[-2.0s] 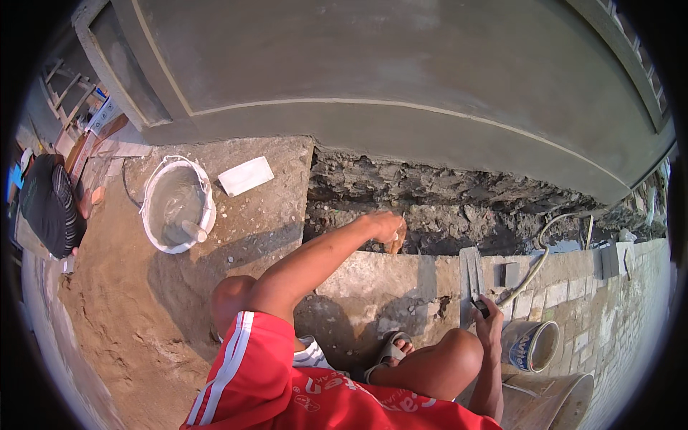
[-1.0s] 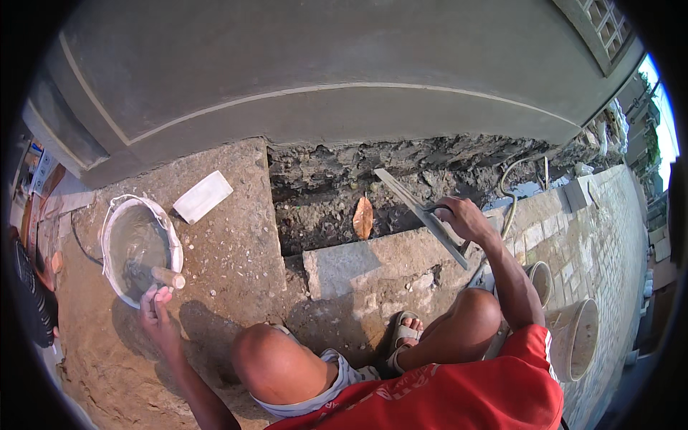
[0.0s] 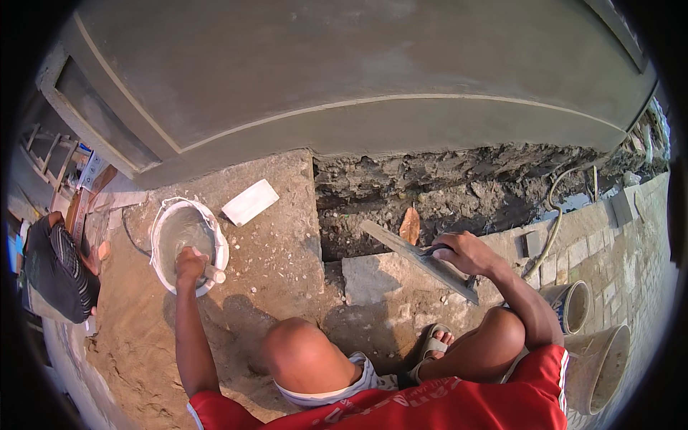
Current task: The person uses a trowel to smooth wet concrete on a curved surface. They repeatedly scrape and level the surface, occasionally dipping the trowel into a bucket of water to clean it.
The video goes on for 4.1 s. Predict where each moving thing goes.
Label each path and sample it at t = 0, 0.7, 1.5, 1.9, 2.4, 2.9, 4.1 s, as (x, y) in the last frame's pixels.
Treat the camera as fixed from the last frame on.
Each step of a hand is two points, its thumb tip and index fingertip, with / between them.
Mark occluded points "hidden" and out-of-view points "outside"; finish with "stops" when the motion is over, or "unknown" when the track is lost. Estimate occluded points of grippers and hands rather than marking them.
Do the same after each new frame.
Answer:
long rectangular steel finishing trowel: (421, 260) (429, 247) (418, 238) (271, 221) (198, 256) (194, 261) (298, 220)
small scooping trowel with wooden handle: (205, 270) (177, 278) (181, 267) (165, 259) (161, 278) (155, 258) (184, 261)
left hand: (204, 254)/(194, 255) (184, 269)/(177, 264) (189, 285)/(180, 284) (192, 275)/(186, 274) (192, 287)/(172, 276) (193, 290)/(172, 274) (173, 274)/(171, 264)
right hand: (435, 254)/(435, 244) (446, 242)/(445, 234) (427, 229)/(428, 228) (280, 212)/(272, 223) (200, 252)/(190, 258) (196, 247)/(180, 259) (303, 228)/(285, 231)

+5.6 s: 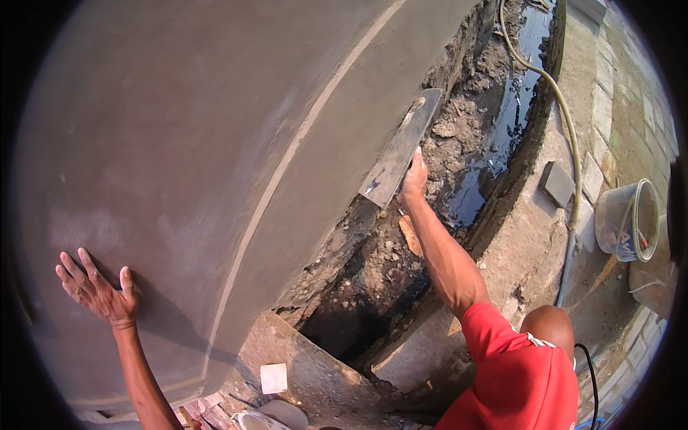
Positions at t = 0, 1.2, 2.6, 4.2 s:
long rectangular steel finishing trowel: (401, 148) (394, 130) (373, 98) (401, 58)
right hand: (419, 147)/(402, 145) (410, 128)/(403, 137) (388, 99)/(384, 109) (414, 59)/(411, 59)

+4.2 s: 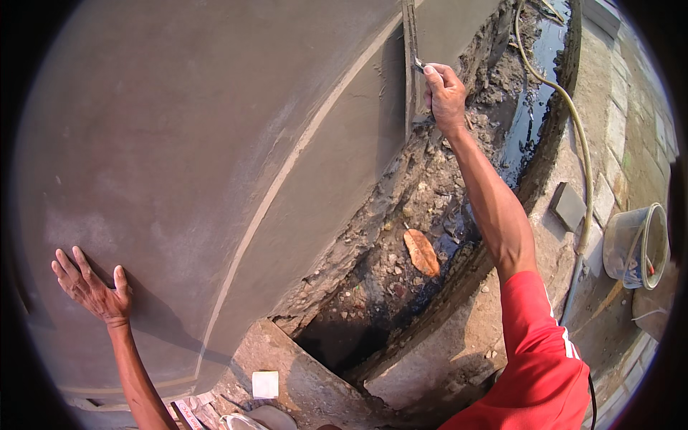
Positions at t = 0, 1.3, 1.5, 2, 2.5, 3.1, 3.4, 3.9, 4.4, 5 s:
long rectangular steel finishing trowel: (412, 67) (328, 139) (404, 149) (331, 120) (384, 188) (322, 172) (380, 197) (327, 184) (384, 164) (382, 169)
right hand: (425, 68)/(422, 69) (360, 157)/(364, 146) (414, 149)/(406, 155) (352, 139)/(356, 139) (400, 185)/(389, 192) (328, 189)/(334, 193) (392, 195)/(386, 205) (332, 198)/(335, 203) (401, 162)/(395, 175) (390, 175)/(386, 181)

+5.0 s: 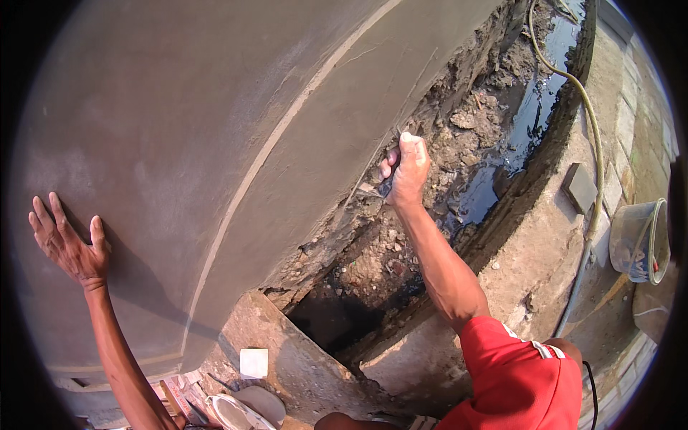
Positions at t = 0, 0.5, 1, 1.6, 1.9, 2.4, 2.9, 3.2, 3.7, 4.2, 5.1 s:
long rectangular steel finishing trowel: (392, 129) (357, 94) (378, 183) (320, 167) (348, 179) (303, 149) (399, 140) (353, 122) (358, 213) (336, 187) (306, 166)
right hand: (401, 135)/(396, 143) (370, 104)/(371, 113) (391, 178)/(377, 188) (326, 181)/(330, 186) (355, 189)/(352, 195) (310, 171)/(322, 169) (413, 142)/(404, 152) (364, 131)/(363, 138) (368, 209)/(355, 219) (348, 190)/(344, 201) (312, 183)/(317, 187)

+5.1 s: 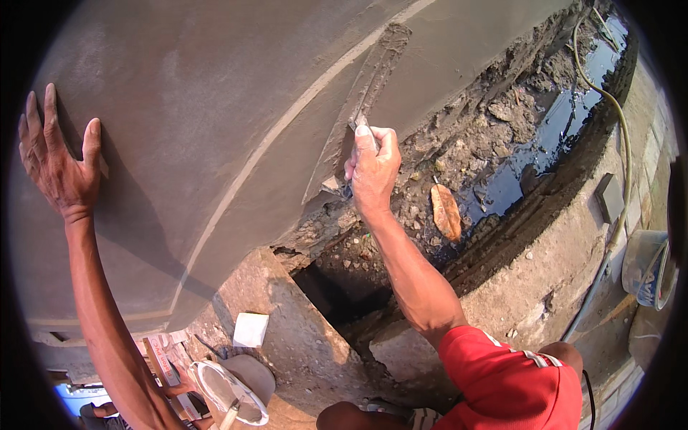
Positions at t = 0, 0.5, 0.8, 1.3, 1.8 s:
long rectangular steel finishing trowel: (356, 113) (433, 126) (417, 99) (423, 116) (399, 59)
right hand: (360, 131)/(362, 139) (448, 128)/(434, 136) (431, 102)/(423, 114) (433, 123)/(421, 130) (413, 67)/(412, 78)

